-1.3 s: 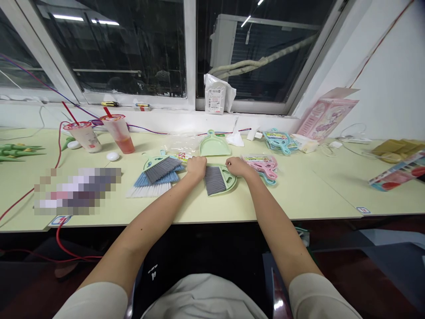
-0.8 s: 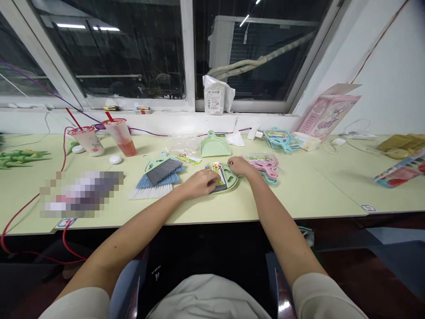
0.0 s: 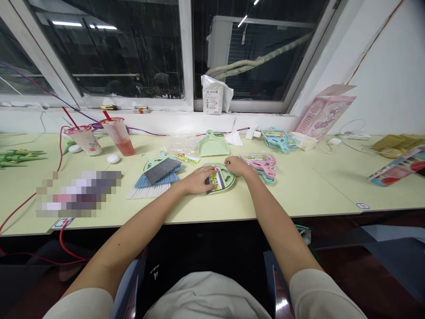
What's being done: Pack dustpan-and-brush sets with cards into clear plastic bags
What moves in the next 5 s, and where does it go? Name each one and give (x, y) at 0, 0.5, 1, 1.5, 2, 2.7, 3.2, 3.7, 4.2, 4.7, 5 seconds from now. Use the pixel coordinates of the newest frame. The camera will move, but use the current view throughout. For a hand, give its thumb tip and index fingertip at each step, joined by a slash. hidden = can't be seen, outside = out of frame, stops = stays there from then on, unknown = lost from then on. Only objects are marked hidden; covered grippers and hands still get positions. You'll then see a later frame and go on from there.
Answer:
clear plastic bag: (183, 144) (183, 144) (187, 144) (214, 138) (210, 141) (206, 140) (211, 140) (215, 151) (218, 147) (218, 150) (220, 151)
left hand: (216, 187)/(218, 172) (204, 160)/(202, 155) (192, 141)/(189, 139) (218, 158)/(224, 146) (196, 148)/(193, 141) (195, 148)/(194, 137) (196, 148)/(195, 134) (201, 155)/(203, 145) (193, 154)/(193, 149) (202, 166)/(203, 162) (205, 165)/(207, 166)
right hand: (227, 165)/(224, 167) (226, 164)/(225, 168) (222, 161)/(224, 167) (229, 138)/(223, 143) (227, 143)/(221, 142) (222, 160)/(221, 153) (225, 154)/(222, 151) (232, 143)/(232, 144) (246, 139)/(243, 140) (236, 145)/(235, 148) (236, 143)/(236, 147)

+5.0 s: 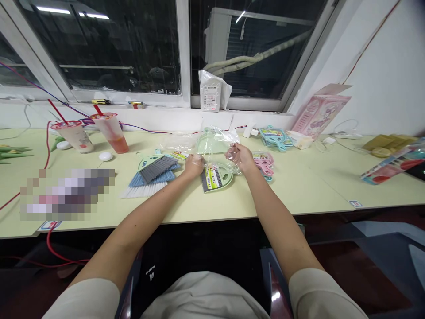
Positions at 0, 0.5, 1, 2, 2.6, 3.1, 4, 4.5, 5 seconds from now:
green dustpan-and-brush set: (218, 176) (208, 177) (185, 164) (185, 157) (193, 159) (196, 161) (200, 157) (207, 154) (209, 155)
yellow printed label card: (213, 176) (202, 177) (178, 165) (178, 157) (187, 159) (190, 161) (193, 157) (201, 155) (202, 156)
clear plastic bag: (218, 149) (227, 152) (225, 155) (219, 161) (215, 161) (211, 162) (212, 161) (212, 158) (210, 157)
left hand: (202, 163)/(204, 165) (196, 160)/(199, 160) (181, 148)/(179, 150) (175, 142)/(177, 142) (180, 147)/(184, 145) (182, 149)/(185, 146) (187, 142)/(187, 144) (191, 149)/(197, 145) (195, 152)/(198, 149)

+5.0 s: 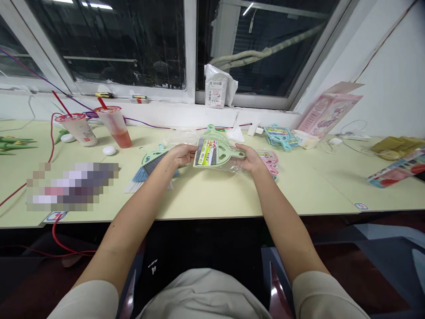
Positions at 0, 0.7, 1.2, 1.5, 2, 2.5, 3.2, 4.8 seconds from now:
green dustpan-and-brush set: (214, 152) (214, 150) (202, 165) (208, 179) (213, 180) stops
yellow printed label card: (208, 152) (209, 150) (198, 164) (205, 175) (211, 176) stops
clear plastic bag: (214, 154) (211, 152) (201, 165) (208, 180) (213, 180) stops
left hand: (199, 148)/(202, 146) (193, 146)/(192, 144) (188, 155)/(189, 155) (202, 159)/(205, 161) (210, 162)/(212, 162) (200, 168)/(203, 163) (192, 166)/(200, 168) (199, 172)/(210, 178)
right hand: (235, 145)/(234, 144) (237, 151)/(237, 152) (227, 174)/(229, 174) (221, 171)/(230, 176) (223, 164)/(220, 163) (223, 168)/(222, 165) (229, 166)/(223, 168) (221, 176)/(210, 177)

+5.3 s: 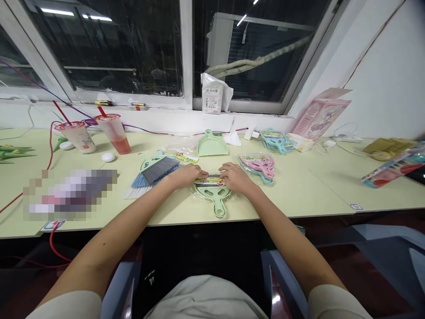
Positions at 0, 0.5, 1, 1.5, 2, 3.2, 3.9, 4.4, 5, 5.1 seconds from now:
left hand: (196, 176)/(208, 180) (197, 176)/(207, 181) (207, 178)/(213, 181) (199, 179)/(208, 183) (193, 177)/(201, 182) (191, 175)/(192, 180) (189, 175)/(192, 180) (187, 175)/(190, 179) (186, 165)/(192, 167) (187, 166)/(192, 168)
right hand: (226, 178)/(218, 180) (221, 179)/(213, 180) (220, 178)/(214, 181) (233, 178)/(221, 180) (236, 178)/(225, 180) (233, 174)/(230, 175) (234, 176)/(229, 173) (232, 170)/(231, 171) (221, 214)/(223, 213) (218, 211)/(222, 210)

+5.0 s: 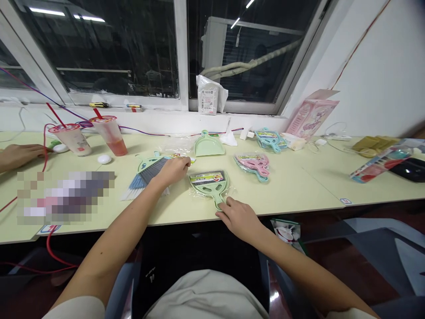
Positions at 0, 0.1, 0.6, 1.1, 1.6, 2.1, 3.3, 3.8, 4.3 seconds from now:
green dustpan-and-brush set: (209, 183) (209, 182) (213, 170) (251, 157) stops
yellow printed label card: (207, 178) (207, 177) (211, 164) (249, 153) (249, 155) (250, 156) hidden hidden hidden
clear plastic bag: (209, 183) (209, 182) (213, 170) (251, 157) stops
left hand: (184, 165)/(189, 168) (184, 166)/(190, 168) (185, 167)/(190, 169) (185, 168)/(189, 170) (184, 168)/(189, 171) (185, 168)/(189, 171) (173, 159)/(171, 156) (171, 160)/(160, 158) (167, 157)/(157, 160)
right hand: (219, 212)/(221, 211) (215, 209)/(220, 208) (219, 190)/(221, 194) (257, 165)/(259, 172) (260, 165)/(264, 172) (259, 168)/(261, 172) (210, 164)/(208, 163) (221, 161)/(219, 162) (220, 151)/(223, 149)

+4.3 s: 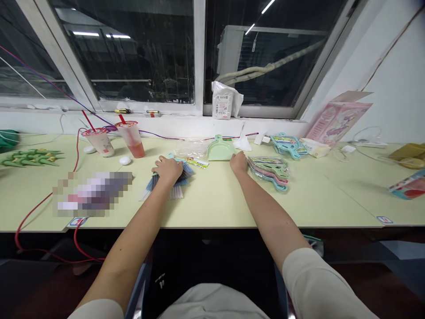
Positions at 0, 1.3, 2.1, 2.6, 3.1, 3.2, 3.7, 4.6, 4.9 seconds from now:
green dustpan: (221, 151) (223, 149) (215, 165) (217, 165) (214, 166) (213, 167) (213, 174) (212, 181) (213, 183)
green brush with grey bristles: (163, 174) (183, 170) (212, 171) (215, 171) (214, 168) (214, 168) (214, 174) (213, 181) (214, 183)
left hand: (181, 160)/(172, 162) (180, 153)/(181, 159) (207, 161)/(208, 154) (210, 161)/(211, 155) (208, 161)/(204, 150) (207, 161)/(206, 155) (211, 161)/(211, 162) (215, 165)/(205, 172) (216, 166)/(207, 173)
right hand: (234, 155)/(236, 154) (232, 168)/(232, 157) (224, 182)/(213, 163) (219, 172)/(214, 161) (219, 164)/(218, 158) (218, 165)/(217, 160) (218, 167)/(215, 165) (215, 165)/(218, 173) (214, 166)/(223, 174)

